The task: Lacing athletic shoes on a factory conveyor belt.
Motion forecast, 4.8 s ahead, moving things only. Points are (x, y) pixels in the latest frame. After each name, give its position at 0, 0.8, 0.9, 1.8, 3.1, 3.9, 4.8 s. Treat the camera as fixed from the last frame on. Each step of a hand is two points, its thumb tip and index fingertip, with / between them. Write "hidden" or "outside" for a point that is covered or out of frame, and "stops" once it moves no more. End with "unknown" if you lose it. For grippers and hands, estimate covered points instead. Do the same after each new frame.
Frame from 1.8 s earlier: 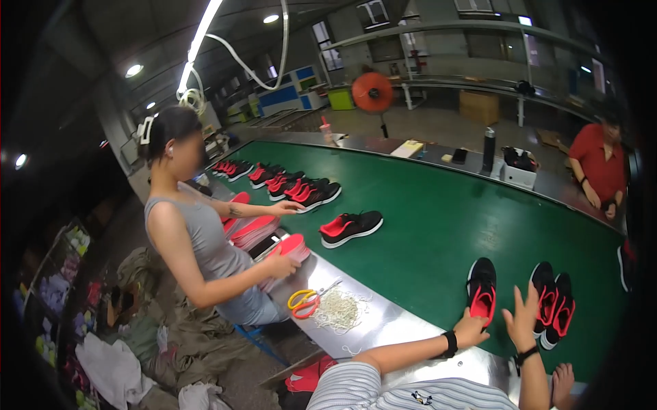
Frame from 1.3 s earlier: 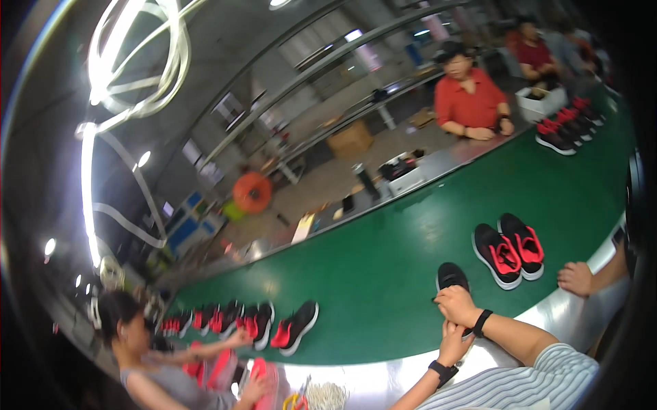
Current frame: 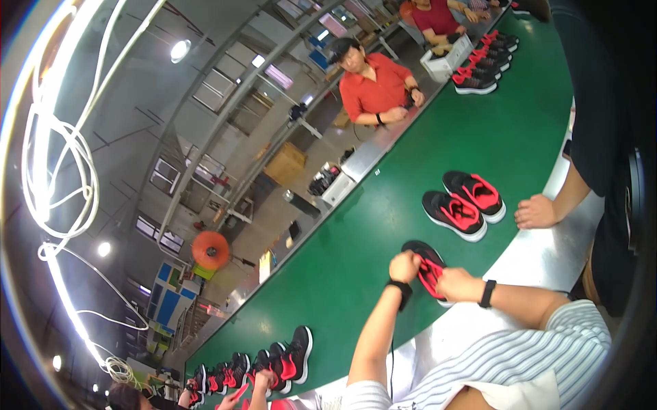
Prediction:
black sneaker with red lining: (427, 271) (435, 255) (437, 258) (443, 248) (465, 227) stops
black sneaker with red lining: (298, 355) (298, 355) (298, 355) (324, 335) (416, 281) (420, 274) (453, 218)
black sneaker with red lining: (279, 366) (279, 366) (279, 366) (279, 366) (279, 366) (279, 366) (322, 346)
left hand: (421, 257)/(416, 259) (432, 250)/(428, 247) (436, 255)/(431, 246) (333, 345)/(329, 342) (415, 277)/(406, 274) (427, 282)/(426, 268) (374, 322)/(370, 322)
right hand: (447, 292)/(447, 290) (436, 291)/(446, 272) (435, 282)/(440, 268) (468, 265)/(467, 260) (424, 291)/(421, 290) (436, 297)/(431, 291) (457, 269)/(439, 249)

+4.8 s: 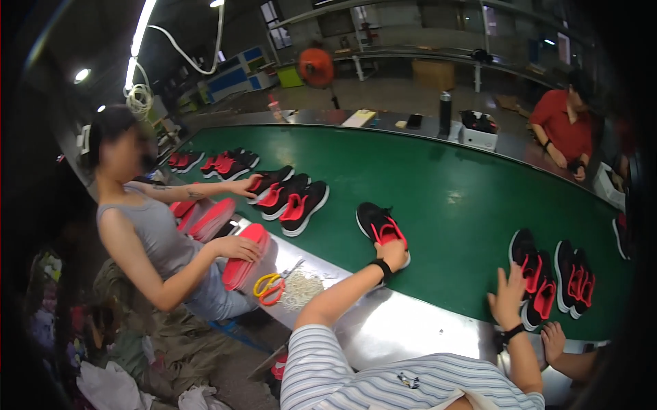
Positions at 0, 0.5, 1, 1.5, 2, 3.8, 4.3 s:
black sneaker with red lining: (382, 234) (471, 266) (479, 266) (477, 272) (481, 274) (507, 273) (516, 281)
left hand: (405, 254)/(401, 250) (455, 282)/(459, 275) (471, 268)/(469, 256) (470, 251)/(471, 249) (475, 248)/(472, 247) (501, 300)/(491, 299) (511, 275)/(510, 261)
right hand: (493, 297)/(505, 269) (477, 256)/(478, 251) (476, 275)/(478, 270) (476, 295)/(474, 296) (495, 295)/(494, 296) (520, 288)/(506, 285) (524, 302)/(526, 296)

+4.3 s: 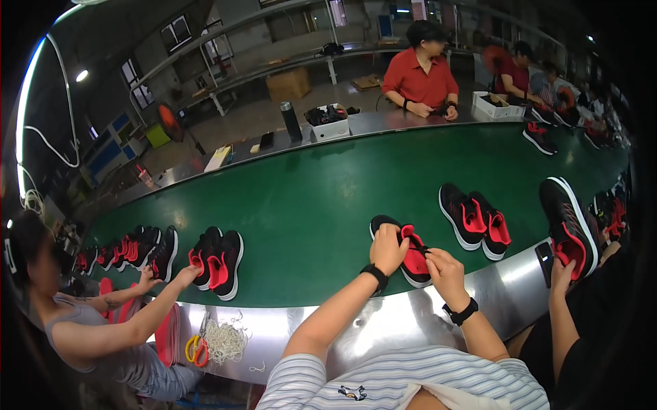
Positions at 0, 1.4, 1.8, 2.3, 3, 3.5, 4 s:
black sneaker with red lining: (401, 250) (415, 240) (424, 239) (426, 240) (466, 223) stops
black sneaker with red lining: (227, 264) (227, 264) (227, 264) (227, 264) (349, 254) (368, 248) (375, 251)
left hand: (406, 241)/(399, 230) (423, 229)/(422, 224) (424, 258)/(429, 243) (288, 286)/(273, 266) (369, 291)/(364, 280) (338, 269)/(338, 268) (373, 236)/(372, 229)
right hand: (430, 260)/(429, 254) (426, 251)/(419, 246) (433, 239)/(436, 227) (453, 266)/(451, 259) (341, 251)/(342, 231) (371, 231)/(370, 223) (394, 267)/(392, 262)

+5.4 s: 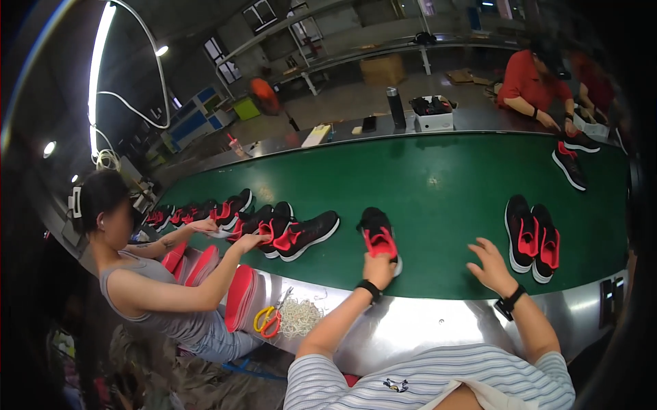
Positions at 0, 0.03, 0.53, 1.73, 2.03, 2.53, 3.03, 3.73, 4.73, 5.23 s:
black sneaker with red lining: (380, 240) (388, 241) (443, 253) (490, 244) (497, 241) (480, 248) (486, 245) (523, 246) stops
black sneaker with red lining: (308, 236) (308, 236) (308, 236) (308, 236) (308, 236) (336, 231) (424, 253) (457, 250) (455, 250) (484, 238)
black sneaker with red lining: (277, 228) (277, 228) (277, 228) (277, 228) (277, 228) (277, 228) (277, 228) (277, 228) (277, 228) (322, 227)
left hand: (389, 265)/(385, 257) (400, 268)/(396, 258) (436, 286)/(435, 273) (453, 229)/(455, 231) (464, 246)/(468, 241) (327, 248)/(313, 235) (433, 257)/(432, 257) (436, 248)/(427, 242) (454, 256)/(458, 251) (330, 257)/(323, 245)
right hand: (471, 269)/(472, 247) (463, 265)/(464, 241) (447, 230)/(445, 221) (457, 265)/(458, 264) (453, 267)/(452, 263) (473, 287)/(473, 278) (477, 282)/(477, 266) (454, 270)/(449, 263) (457, 290)/(457, 281) (483, 275)/(485, 259)

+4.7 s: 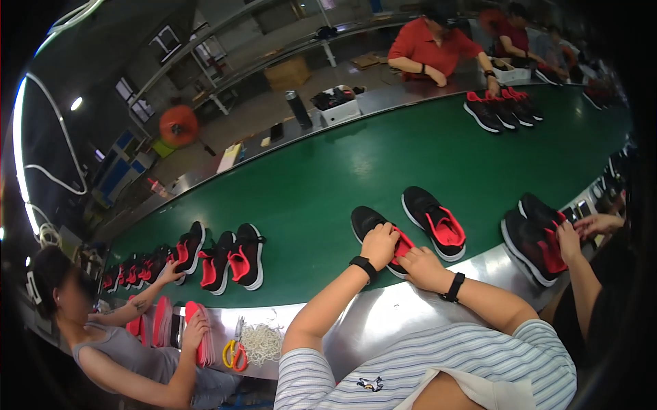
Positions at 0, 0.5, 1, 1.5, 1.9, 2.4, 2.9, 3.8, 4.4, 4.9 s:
black sneaker with red lining: (382, 240) (416, 214) (430, 211) (430, 211) (430, 211) (430, 211) (430, 211) (430, 211) hidden hidden
black sneaker with red lining: (246, 256) (251, 251) (352, 241) (373, 243) (377, 241) (383, 241) (384, 236) (438, 197) stops
black sneaker with red lining: (218, 262) (218, 262) (218, 262) (218, 262) (218, 262) (218, 262) (218, 262) (330, 244) (368, 240) (382, 232)
left hand: (393, 239)/(396, 234) (273, 275)/(263, 266) (380, 259)/(371, 257) (368, 251)/(366, 249) (384, 240)/(384, 233) (374, 221)/(374, 218) (390, 246)/(386, 232) (369, 254)/(361, 253) (353, 239)/(355, 236) (378, 211)/(375, 203)
right hand: (407, 271)/(404, 262) (431, 248)/(427, 232) (407, 249)/(399, 226) (389, 223)/(388, 217) (399, 244)/(394, 237) (388, 242)/(389, 241) (405, 270)/(404, 262) (388, 228)/(383, 211) (374, 214)/(369, 206) (381, 240)/(378, 237)

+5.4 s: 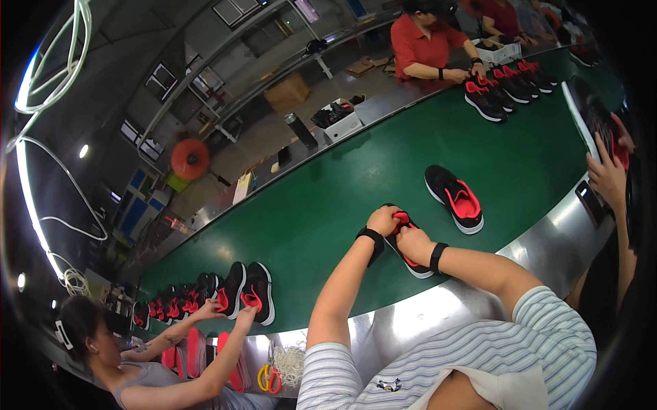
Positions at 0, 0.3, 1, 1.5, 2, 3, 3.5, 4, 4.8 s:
black sneaker with red lining: (408, 241) (412, 235) (418, 230) (448, 203) (448, 203) (448, 203) hidden hidden hidden
black sneaker with red lining: (259, 293) (259, 293) (259, 293) (259, 293) (269, 292) (375, 277) (379, 271) (393, 261) (391, 264)
left hand: (396, 219)/(401, 211) (404, 221)/(409, 211) (427, 259)/(428, 240) (410, 332)/(405, 323) (291, 302)/(287, 299) (382, 334)/(380, 328) (395, 254)/(388, 245) (393, 239)/(394, 232) (346, 286)/(338, 273)
right hand: (404, 242)/(403, 235) (414, 263)/(412, 250) (428, 254)/(429, 249) (439, 325)/(436, 322) (442, 318)/(440, 321) (359, 247)/(355, 242) (407, 265)/(403, 259) (399, 257)/(398, 253) (412, 261)/(405, 242)

